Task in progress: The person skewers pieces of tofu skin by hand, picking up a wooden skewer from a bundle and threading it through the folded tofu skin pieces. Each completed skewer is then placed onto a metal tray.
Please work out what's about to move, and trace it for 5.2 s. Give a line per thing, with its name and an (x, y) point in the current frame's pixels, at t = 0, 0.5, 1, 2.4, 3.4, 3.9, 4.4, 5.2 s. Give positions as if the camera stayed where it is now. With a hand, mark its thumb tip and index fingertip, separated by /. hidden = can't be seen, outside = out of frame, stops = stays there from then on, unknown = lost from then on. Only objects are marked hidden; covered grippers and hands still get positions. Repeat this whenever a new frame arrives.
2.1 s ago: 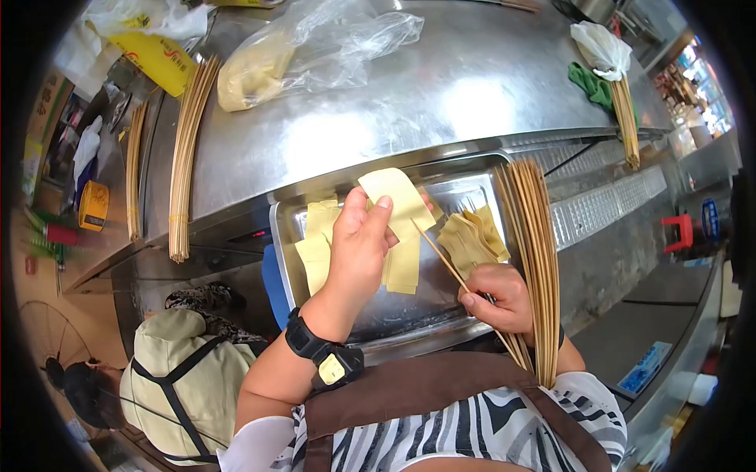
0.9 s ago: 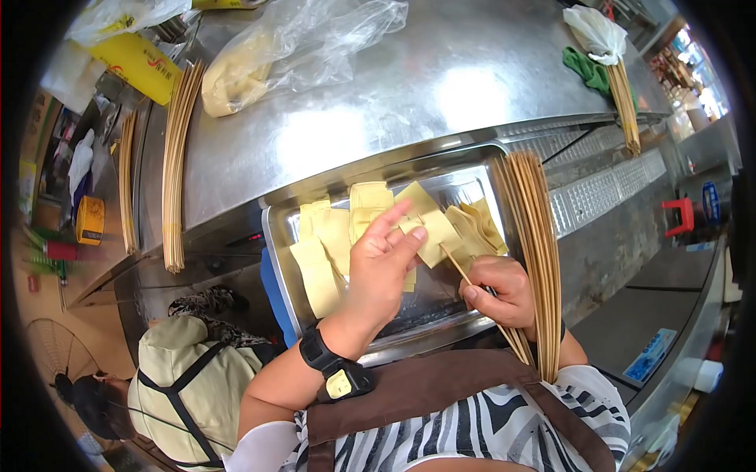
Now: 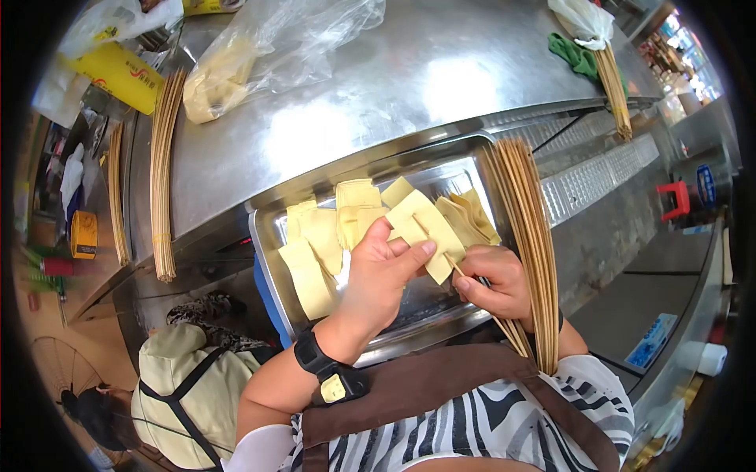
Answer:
bundle of bare wooden skewers: (534, 240) (542, 238) (537, 240) (537, 246) (526, 252) (528, 261) (530, 263) (521, 246)
bunch of tofu skin skewers: (470, 224) (473, 213) (482, 220) (472, 226) (476, 226) (483, 231) (483, 232) (449, 236)
tofu skin piece: (425, 235) (435, 236) (458, 225) (453, 232) hidden hidden hidden (432, 240)
tofu skin piece: hidden hidden hidden (378, 232) (384, 234) (381, 230) (318, 209) (356, 201)
wooden skewer: hidden hidden hidden (460, 264) (458, 272) (458, 276) (457, 277) (439, 276)
left hand: (428, 241)/(420, 212) (433, 234)/(435, 220) (446, 226)/(418, 193) (382, 285)/(393, 269) (379, 278)/(383, 270) (352, 212)/(353, 210) (327, 214)/(333, 192) (337, 192)/(343, 186)
right hand: (458, 284)/(463, 285) (464, 290)/(467, 264) (464, 293)/(457, 291) (461, 276)/(465, 285) (455, 287)/(460, 288) (458, 288)/(465, 290) (459, 290)/(462, 292) (448, 292)/(450, 295)

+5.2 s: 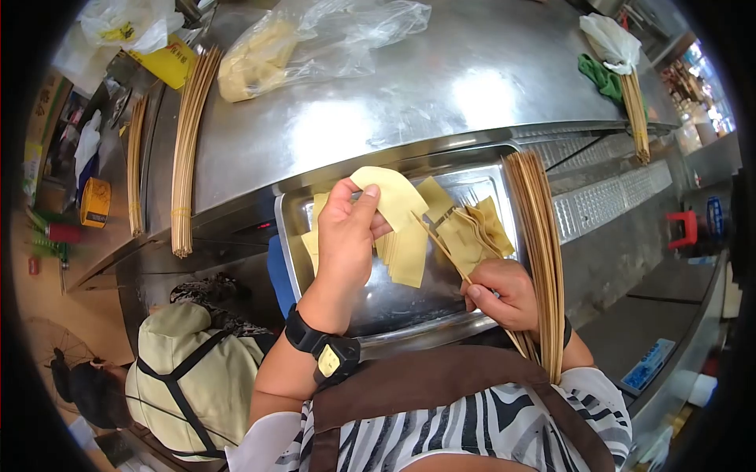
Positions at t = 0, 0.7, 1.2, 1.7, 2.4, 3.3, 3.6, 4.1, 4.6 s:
bundle of bare wooden skewers: (542, 254) (544, 253) (547, 252) (548, 251) (545, 251) (550, 252) (558, 253) (550, 256) (542, 258)
bunch of tofu skin skewers: (476, 237) (480, 237) (485, 235) (488, 233) (486, 233) (494, 227) (498, 219) (500, 229) (496, 253)
tofu skin piece: (391, 195) (402, 197) (427, 212) (446, 228) (438, 216) (456, 238) (462, 238) (480, 236) hidden
wooden skewer: (463, 275) (468, 275) (475, 276) (477, 277) (475, 273) (479, 273) (486, 276) hidden hidden
left hand: (374, 184)/(379, 179) (390, 198)/(393, 187) (417, 207)/(407, 182) (434, 225)/(434, 207) (412, 206)/(416, 196) (459, 254)/(456, 223) (459, 239)/(461, 221) (460, 218)/(440, 187) (520, 208)/(515, 208)
right hand: (471, 291)/(471, 295) (474, 290)/(474, 294) (476, 288)/(478, 292) (479, 286)/(479, 292) (477, 284)/(477, 291) (478, 282)/(483, 282) (483, 276)/(492, 268) (473, 302)/(474, 300) (465, 305)/(463, 301)

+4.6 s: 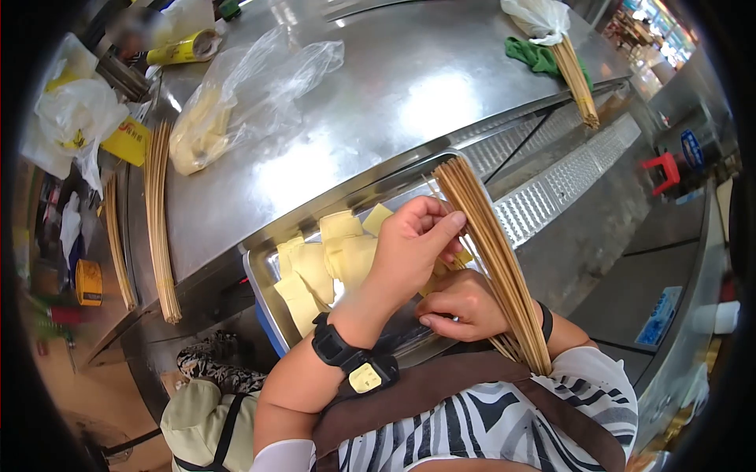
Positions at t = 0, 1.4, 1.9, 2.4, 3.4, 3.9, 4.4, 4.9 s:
bunch of tofu skin skewers: (449, 263) (444, 244) (444, 245) (431, 250) (432, 251) (436, 250) (435, 250) (441, 242)
tofu skin piece: (358, 256) (362, 254) (360, 252) (343, 236) (363, 239) (388, 255) (373, 239) (397, 252)
wooden skewer: (475, 255) (443, 283) (443, 285) (436, 291) (434, 289) (437, 288) stops
left hand: (456, 217)/(454, 218) (362, 298)/(369, 293) (372, 289)/(374, 288) (333, 226)/(339, 217) (352, 232)/(335, 205) (382, 252)/(380, 230) (361, 236)/(360, 222) (404, 263)/(393, 239)
right hand: (429, 320)/(427, 316) (443, 294)/(449, 301) (443, 297)/(447, 304) (440, 300)/(439, 308) (437, 297)/(440, 308) (440, 295)/(438, 306) stops

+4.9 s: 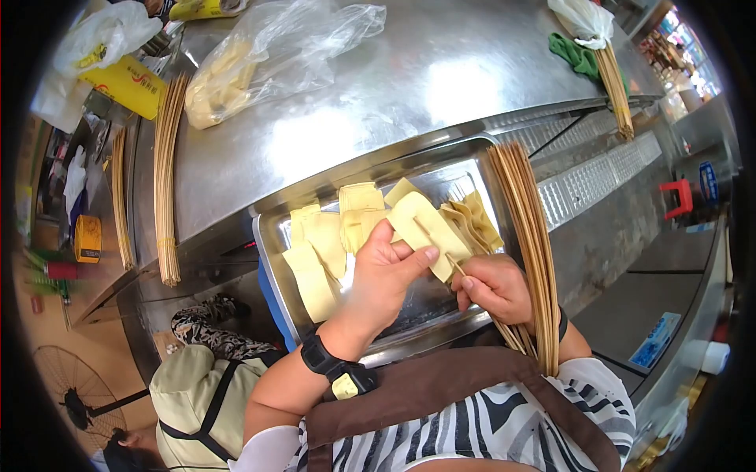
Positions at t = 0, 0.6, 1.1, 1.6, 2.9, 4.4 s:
tofu skin piece: (428, 234) (438, 240) (453, 253) hidden (443, 242) (432, 253)
tofu skin piece: hidden (380, 230) (380, 230) (380, 230) (383, 230) (384, 203)
wooden skewer: hidden hidden hidden (513, 278) (470, 267) (460, 275)
left hand: (430, 246)/(420, 218) (438, 232)/(442, 224) (454, 215)/(450, 201) (483, 215)/(479, 214) (383, 278)/(387, 275) (377, 193)/(382, 182)
right hand: (465, 280)/(463, 293) (464, 280)/(470, 270) (454, 301)/(450, 297) (457, 293)/(451, 288) (467, 277)/(470, 286) (461, 285)/(457, 291)

